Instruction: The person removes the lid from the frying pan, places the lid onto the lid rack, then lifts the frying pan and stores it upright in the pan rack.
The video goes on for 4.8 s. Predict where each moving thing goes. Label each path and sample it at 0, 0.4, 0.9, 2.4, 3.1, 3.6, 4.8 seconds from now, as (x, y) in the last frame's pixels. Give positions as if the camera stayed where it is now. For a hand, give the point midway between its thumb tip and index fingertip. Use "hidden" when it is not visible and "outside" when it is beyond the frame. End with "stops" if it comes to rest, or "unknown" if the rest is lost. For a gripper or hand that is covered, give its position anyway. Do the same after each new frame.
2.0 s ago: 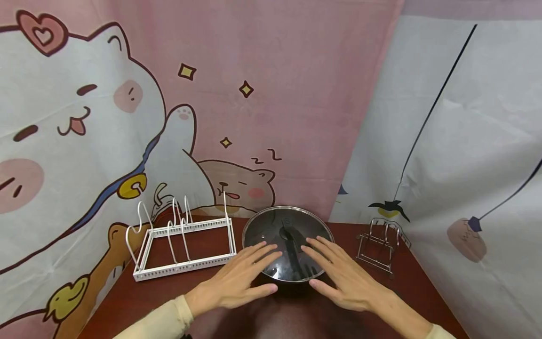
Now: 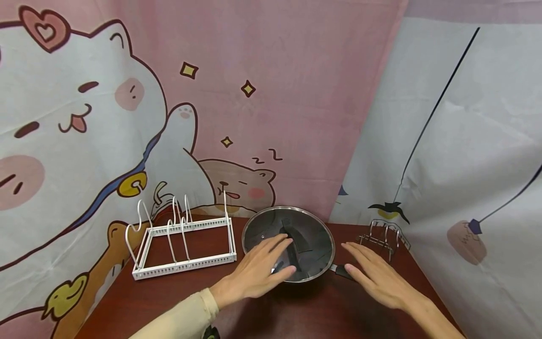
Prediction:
left hand: (299, 254) (298, 250) (293, 241) (298, 231) (304, 230) (305, 230) (310, 246)
right hand: (350, 256) (355, 260) (357, 263) (358, 277) (358, 283) stops

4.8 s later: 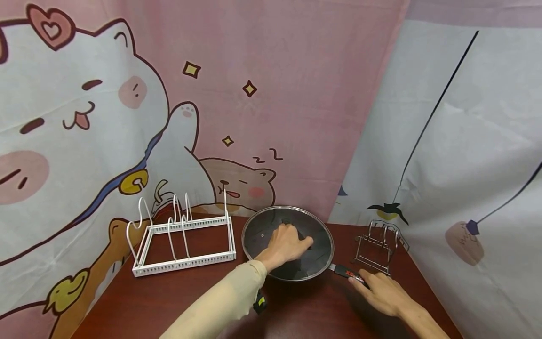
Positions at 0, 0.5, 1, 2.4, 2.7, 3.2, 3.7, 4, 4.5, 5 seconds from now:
left hand: (309, 245) (308, 246) (305, 245) (302, 238) stops

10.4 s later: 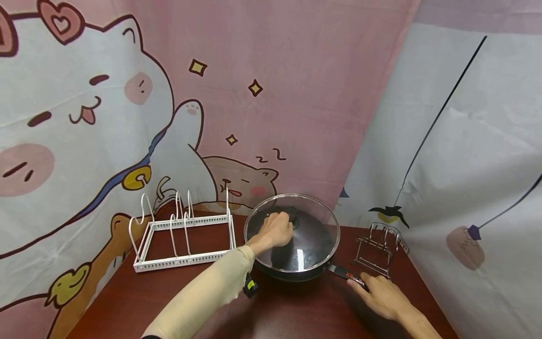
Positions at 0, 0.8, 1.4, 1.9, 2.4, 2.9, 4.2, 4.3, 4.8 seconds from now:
glass pan lid with black handle: (292, 233) (293, 232) (294, 232) (294, 231) (295, 231) (296, 229) (300, 227) stops
left hand: (294, 229) (294, 228) (293, 227) (294, 226) (293, 218) (295, 220) (295, 214) stops

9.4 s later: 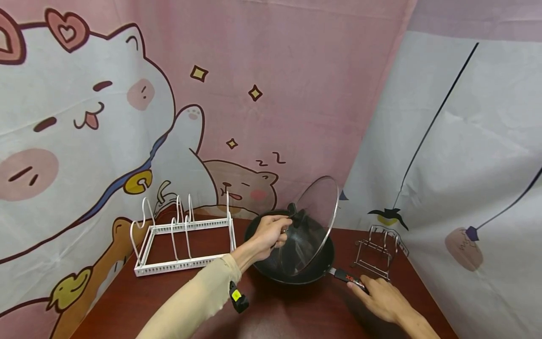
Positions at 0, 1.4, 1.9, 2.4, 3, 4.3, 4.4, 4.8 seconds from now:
left hand: (294, 226) (292, 225) (290, 226) (289, 226) (291, 226) (283, 226) stops

